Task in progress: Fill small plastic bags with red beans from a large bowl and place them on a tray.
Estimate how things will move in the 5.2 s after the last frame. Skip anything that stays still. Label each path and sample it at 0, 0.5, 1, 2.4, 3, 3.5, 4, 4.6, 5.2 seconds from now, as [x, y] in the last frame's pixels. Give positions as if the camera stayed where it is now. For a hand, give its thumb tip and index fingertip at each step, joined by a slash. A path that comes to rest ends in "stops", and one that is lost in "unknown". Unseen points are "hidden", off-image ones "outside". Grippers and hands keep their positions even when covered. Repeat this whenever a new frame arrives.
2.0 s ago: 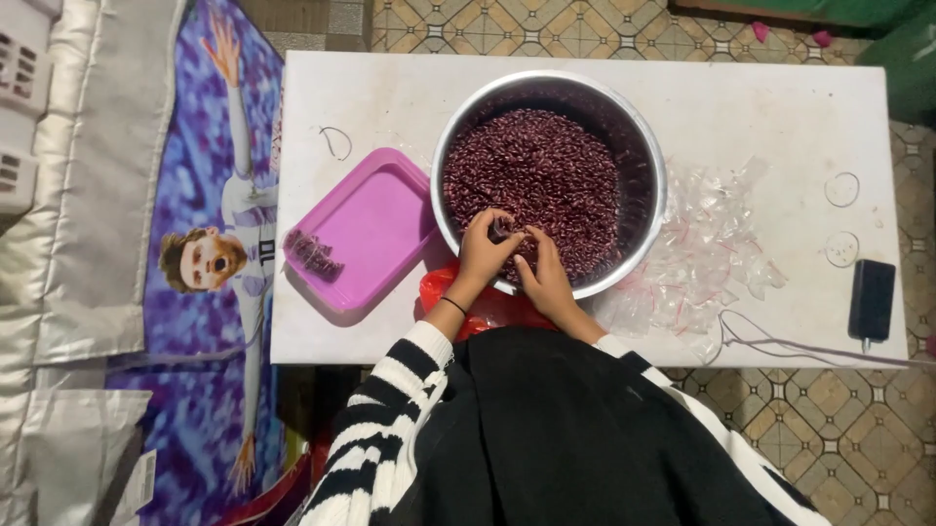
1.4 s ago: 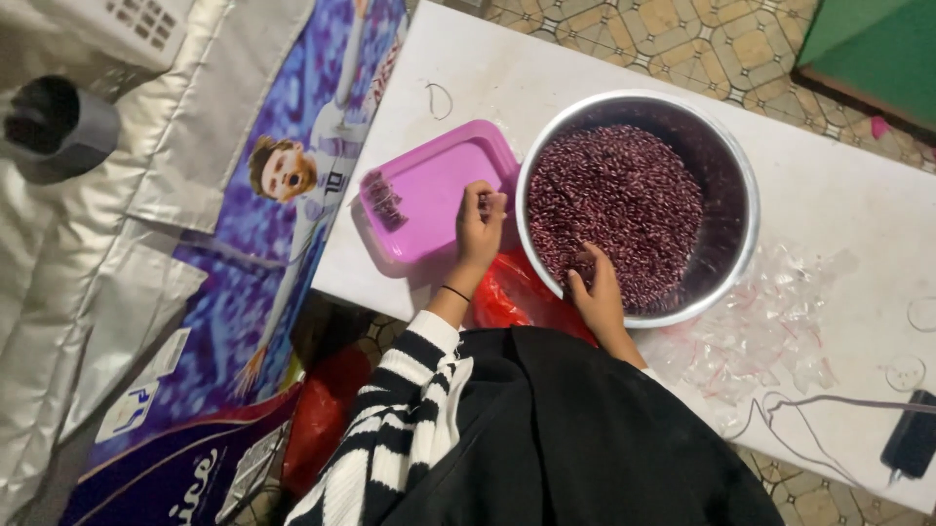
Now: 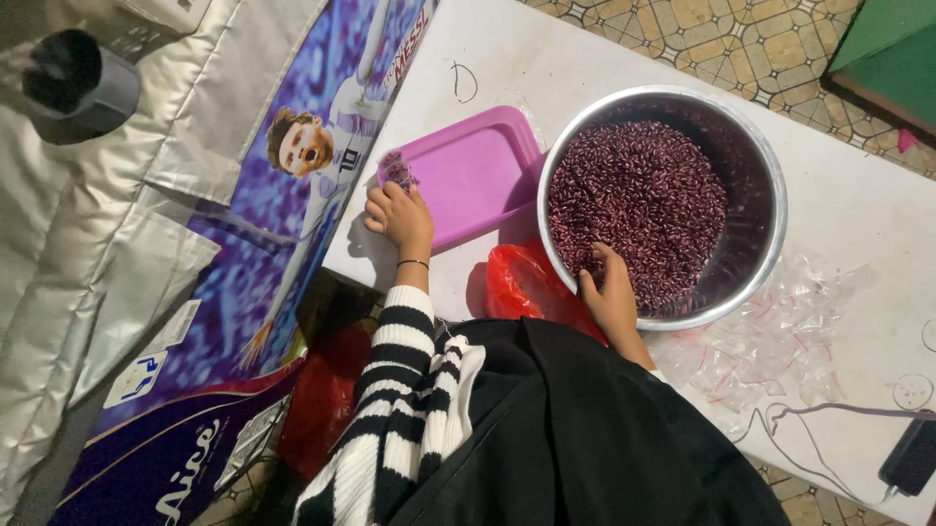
small clear plastic bean bag: [401, 184] [408, 188] [403, 192] [409, 189] [410, 186] [425, 155] [425, 161] [431, 175] [421, 178]
left hand: [414, 190]/[396, 193] [423, 193]/[404, 192] [407, 201]/[404, 196] [413, 192]/[407, 190] [407, 201]/[415, 192] [425, 146]/[429, 143] [423, 158]/[424, 143] [430, 163]/[430, 156] [412, 175]/[414, 161]
right hand: [584, 271]/[596, 243] [584, 274]/[595, 245] [582, 273]/[593, 244] [585, 271]/[596, 242] [587, 272]/[598, 243] [585, 273]/[596, 243] [588, 276]/[600, 246] [657, 294]/[672, 268] [781, 372]/[804, 359]

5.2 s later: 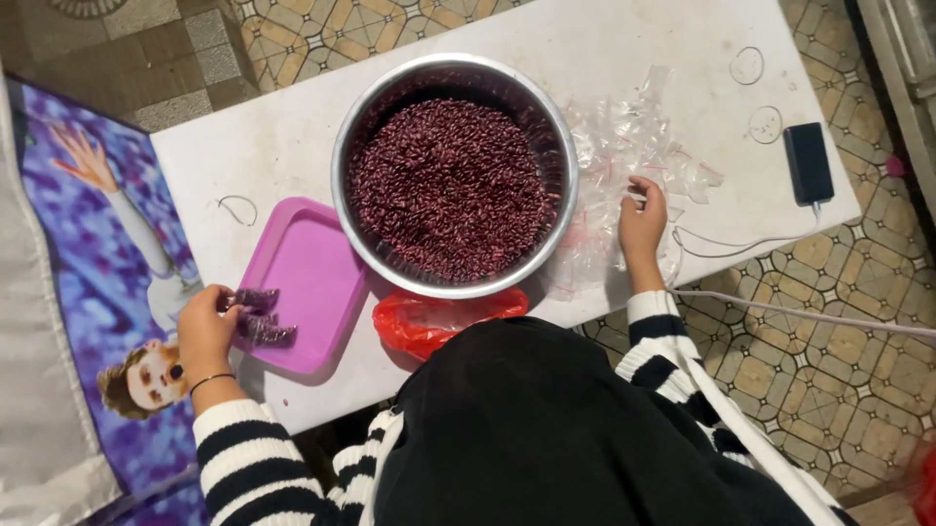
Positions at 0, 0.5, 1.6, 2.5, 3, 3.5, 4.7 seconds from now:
small clear plastic bean bag: hidden [583, 199] [436, 235] [435, 250] [435, 245] [444, 251] [434, 241]
left hand: [240, 308]/[231, 296] [378, 259]/[378, 249] [448, 250]/[437, 221] [445, 258]/[439, 245] [459, 255]/[436, 230] [457, 270]/[446, 238] [444, 253]/[434, 237]
right hand: [630, 200]/[633, 177] [578, 204]/[581, 194] [456, 223]/[456, 217] [438, 249]/[435, 211] [448, 241]/[438, 206] [444, 248]/[430, 205] [448, 231]/[443, 219]

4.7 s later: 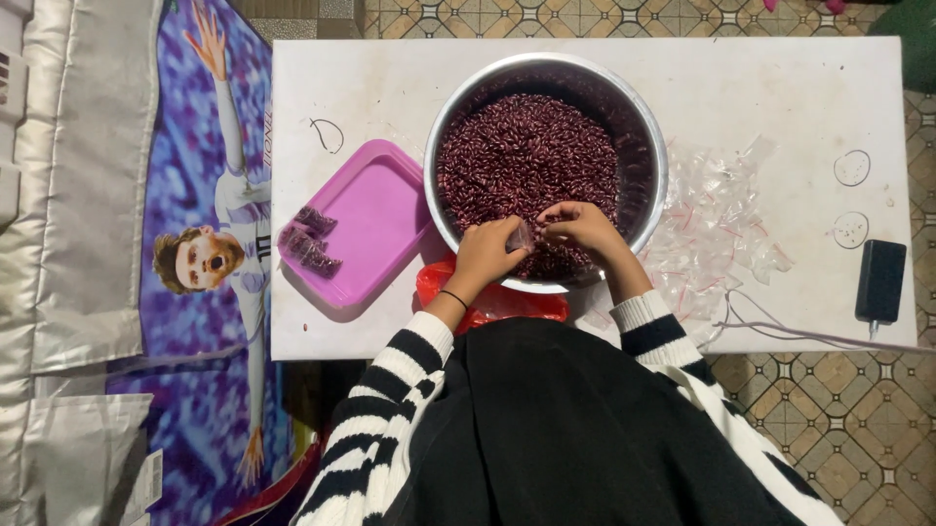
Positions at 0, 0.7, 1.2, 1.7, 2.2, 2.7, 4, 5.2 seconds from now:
right hand: [543, 233]/[540, 219] [555, 230]/[531, 214] [546, 231]/[529, 201] [540, 250]/[537, 220] [538, 247]/[541, 238] [541, 234]/[529, 226] [541, 230]/[531, 215] [532, 262]/[530, 254]

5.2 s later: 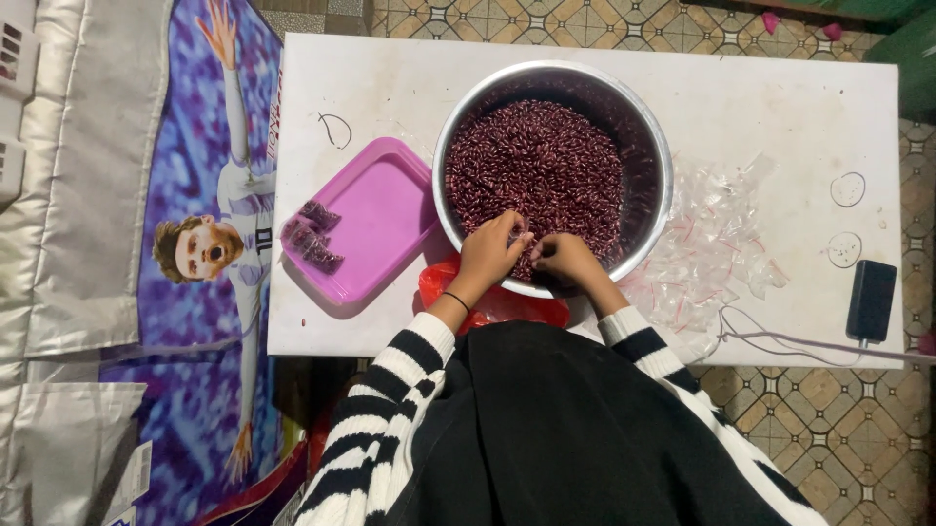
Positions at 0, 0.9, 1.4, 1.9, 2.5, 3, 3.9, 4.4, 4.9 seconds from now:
small clear plastic bean bag: [521, 234] [526, 233] [492, 219] [520, 228] [523, 229] [521, 230] [520, 226] [506, 225] [326, 211]
left hand: [528, 239]/[520, 227] [525, 250]/[524, 230] [509, 211]/[497, 207] [528, 240]/[525, 223] [525, 246]/[524, 224] [527, 243]/[522, 228] [526, 242]/[525, 212] [501, 228]/[500, 224] [328, 210]/[326, 211]
right hand: [533, 267]/[532, 259] [544, 235]/[528, 212] [530, 276]/[530, 255] [542, 231]/[544, 216] [554, 226]/[532, 209] [535, 262]/[538, 256] [539, 240]/[530, 228] [527, 229]/[522, 207] [509, 268]/[501, 240]

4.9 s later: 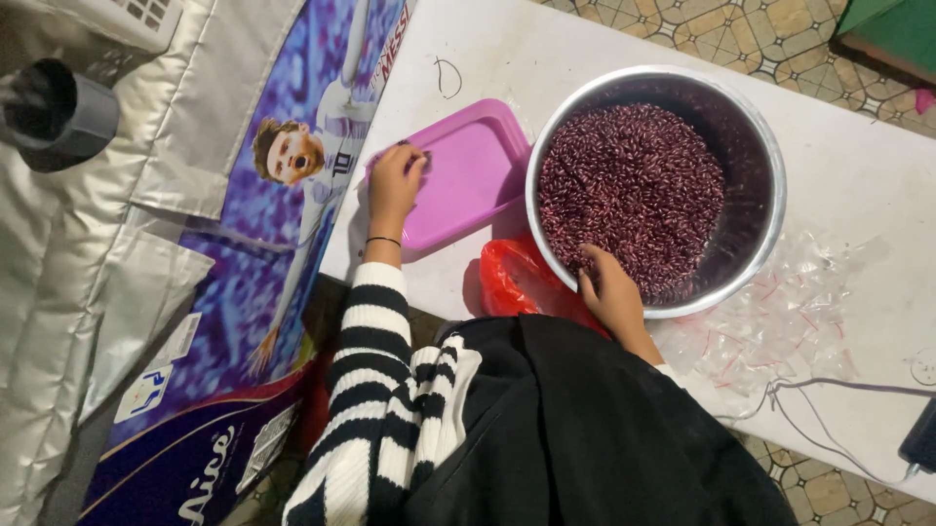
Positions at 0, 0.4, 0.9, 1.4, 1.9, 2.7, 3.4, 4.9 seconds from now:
small clear plastic bean bag: [418, 159] [414, 173] [420, 175] stops
small clear plastic bean bag: hidden hidden hidden hidden [772, 304] [636, 254] [623, 267] [614, 248]
left hand: [425, 159]/[423, 159] [414, 164]/[408, 162] [471, 174]/[471, 168] [629, 267]/[643, 256] [628, 264]/[640, 254] [645, 269]/[659, 231] [619, 272]/[628, 245] [617, 261]/[616, 248]
right hand: [581, 273]/[584, 243] [585, 278]/[585, 251] [710, 292]/[707, 276] [764, 324]/[782, 314] [761, 301]/[766, 305] [640, 269]/[640, 265] [631, 271]/[656, 250] [616, 280]/[625, 269]

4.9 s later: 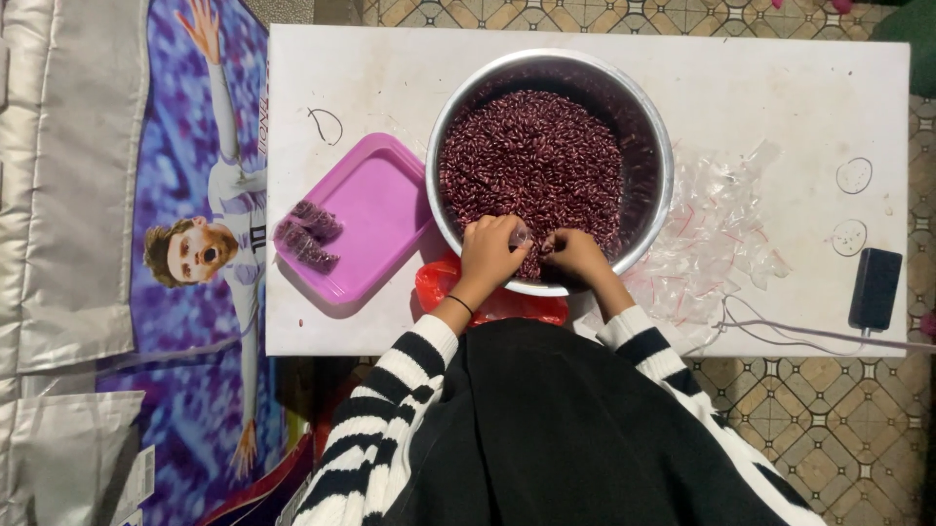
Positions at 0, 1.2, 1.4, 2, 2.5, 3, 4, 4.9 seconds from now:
right hand: [540, 261]/[546, 247] [552, 226]/[527, 214] [552, 229]/[525, 210] [534, 252]/[533, 237] [535, 256]/[536, 251] [528, 231]/[528, 219] [541, 258]/[541, 252] [542, 228]/[527, 219]

